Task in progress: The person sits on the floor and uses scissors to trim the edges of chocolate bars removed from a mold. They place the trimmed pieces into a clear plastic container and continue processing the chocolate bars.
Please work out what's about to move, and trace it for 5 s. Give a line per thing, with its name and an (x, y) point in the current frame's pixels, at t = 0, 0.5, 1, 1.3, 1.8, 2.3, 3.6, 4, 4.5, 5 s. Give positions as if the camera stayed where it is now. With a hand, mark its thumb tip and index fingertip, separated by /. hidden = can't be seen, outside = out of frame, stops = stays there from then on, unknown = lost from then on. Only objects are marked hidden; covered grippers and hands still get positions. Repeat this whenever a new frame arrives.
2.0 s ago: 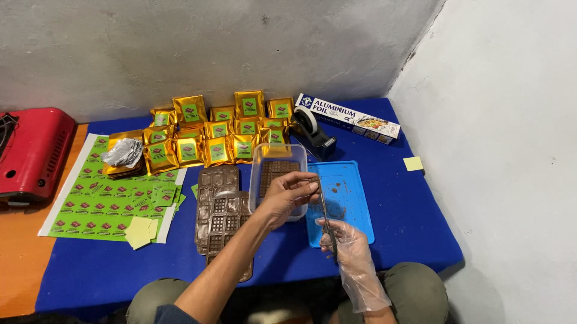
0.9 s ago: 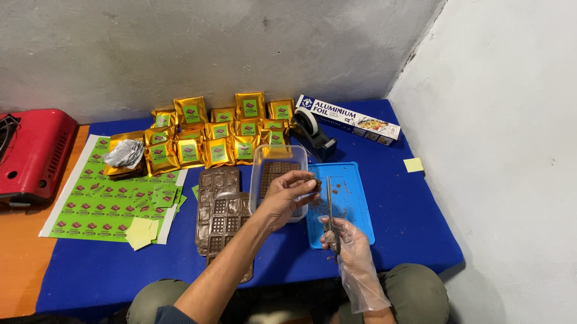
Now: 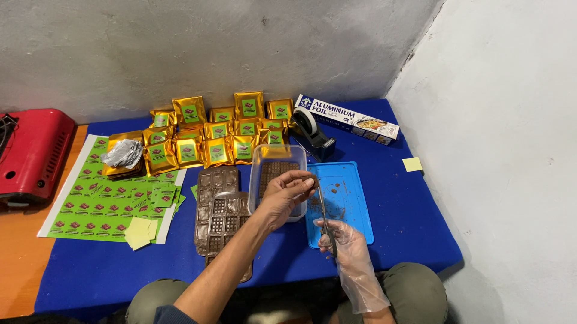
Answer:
left hand: (311, 183)/(309, 176) (311, 183)/(310, 177) (312, 185)/(311, 179) (316, 190)/(316, 183) (312, 184)/(311, 178) (315, 188)/(314, 182) (309, 182)/(308, 172) (310, 183)/(308, 173) (311, 185)/(309, 176) (318, 192)/(318, 183)

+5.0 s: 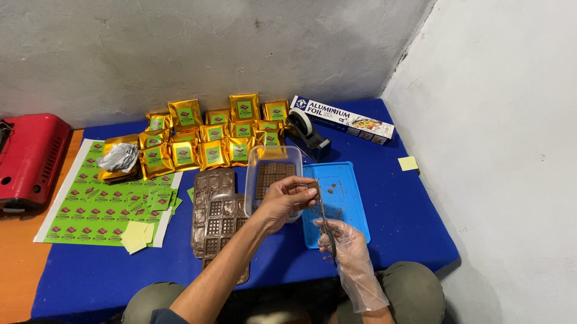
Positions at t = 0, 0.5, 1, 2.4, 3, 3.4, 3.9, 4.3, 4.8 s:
black-handled scissors: (326, 226) (330, 221) (330, 219) (333, 208) (334, 215) stops
small chocolate bar: (312, 190) (313, 193) (307, 183) (264, 175) (253, 182) (260, 186) (263, 185) (268, 189) (265, 192)
left hand: (314, 193)/(314, 184) (315, 193)/(314, 185) (308, 185)/(308, 175) (271, 178)/(271, 167) (259, 187)/(259, 176) (258, 189)/(258, 177) (243, 174)/(238, 159) (240, 175)/(236, 160) (237, 174)/(232, 159)
right hand: (321, 237)/(318, 223) (322, 231)/(322, 218) (330, 230)/(317, 219) (331, 226)/(346, 211) (313, 203)/(319, 189) (252, 195)/(256, 179) (264, 192)/(265, 179) (273, 193)/(275, 181) (267, 202)/(276, 182)

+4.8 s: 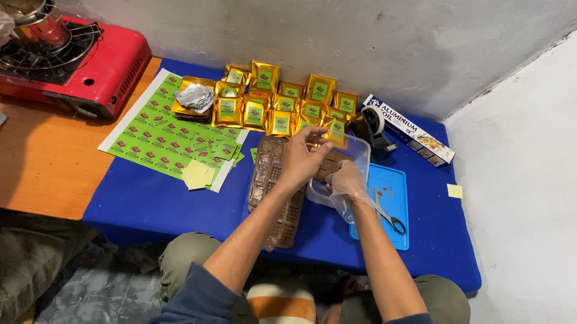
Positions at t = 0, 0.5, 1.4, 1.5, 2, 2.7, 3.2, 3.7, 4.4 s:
left hand: (330, 146)/(326, 131) (329, 146)/(326, 131) (331, 146)/(327, 132) (330, 146)/(327, 131) (330, 146)/(327, 132) (328, 144)/(325, 130) (322, 152)/(318, 139) (287, 187)/(290, 157) (299, 183)/(295, 165)
right hand: (328, 182)/(337, 167) (324, 184)/(339, 167) (318, 175)/(344, 154) (317, 175)/(343, 153) (319, 170)/(346, 152) (318, 184)/(336, 154) (343, 183)/(353, 164) (310, 216)/(320, 201) (307, 218)/(317, 198)

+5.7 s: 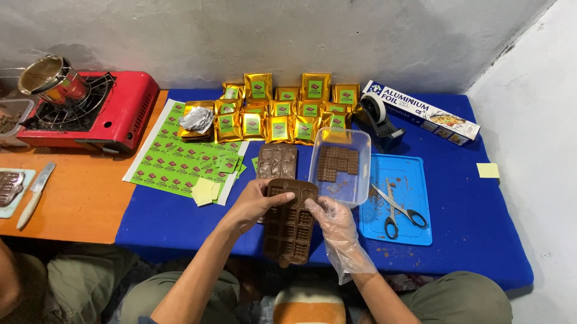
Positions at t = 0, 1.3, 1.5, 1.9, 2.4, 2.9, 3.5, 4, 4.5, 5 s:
left hand: (294, 197)/(294, 191) (296, 193)/(295, 190) (296, 193)/(296, 193) (297, 191)/(296, 192) (298, 186)/(298, 188) stops
right hand: (301, 200)/(301, 201) (293, 195)/(296, 193) (301, 192)/(301, 192) (303, 191)/(303, 193) (306, 190)/(304, 189) (297, 198)/(300, 191) (298, 197)/(303, 186) stops

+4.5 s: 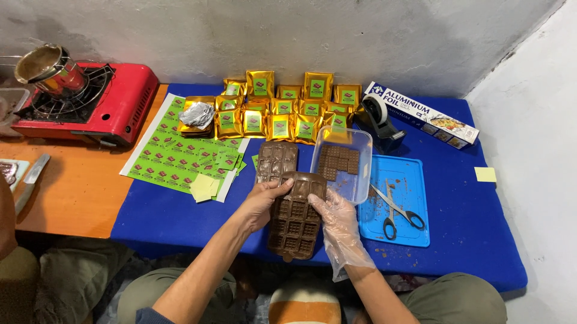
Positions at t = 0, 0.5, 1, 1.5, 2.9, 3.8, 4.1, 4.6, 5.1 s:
brown silicone chocolate mold: (296, 215) (296, 216) (296, 216) (295, 216) (290, 215) (282, 214) (282, 214) (280, 212) (276, 207)
left hand: (297, 181)/(298, 185) (298, 181)/(299, 185) (298, 183)/(298, 186) (296, 182)/(298, 185) (290, 179)/(290, 181) (290, 172)/(290, 173) (289, 173)/(290, 172) (286, 170)/(286, 170) (286, 165)/(285, 163)
right hand: (299, 193)/(306, 182) (297, 193)/(307, 182) (297, 191)/(308, 180) (296, 192)/(308, 177) (299, 201)/(313, 175) (285, 193)/(288, 159) (284, 193)/(287, 158) (283, 191)/(285, 156) (286, 185)/(288, 153)

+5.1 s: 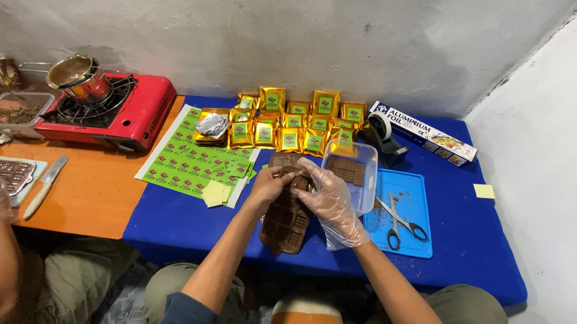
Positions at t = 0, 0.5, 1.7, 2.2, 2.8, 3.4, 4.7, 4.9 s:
small chocolate bar: (300, 183) (334, 187) (395, 203) (384, 196) (376, 186) (371, 182) (377, 180) (378, 180)
left hand: (295, 174)/(294, 172) (284, 169)/(286, 165) (393, 209)/(400, 198) (385, 196)/(386, 190) (382, 190)/(380, 179) (378, 185)/(376, 175) (381, 183)/(381, 175) (381, 183)/(381, 176)
right hand: (296, 192)/(300, 161) (320, 201)/(331, 168) (404, 203)/(393, 188) (396, 238)/(408, 223) (402, 236)/(407, 222) (398, 234)/(400, 221) (383, 229)/(380, 216) (384, 231)/(382, 216)

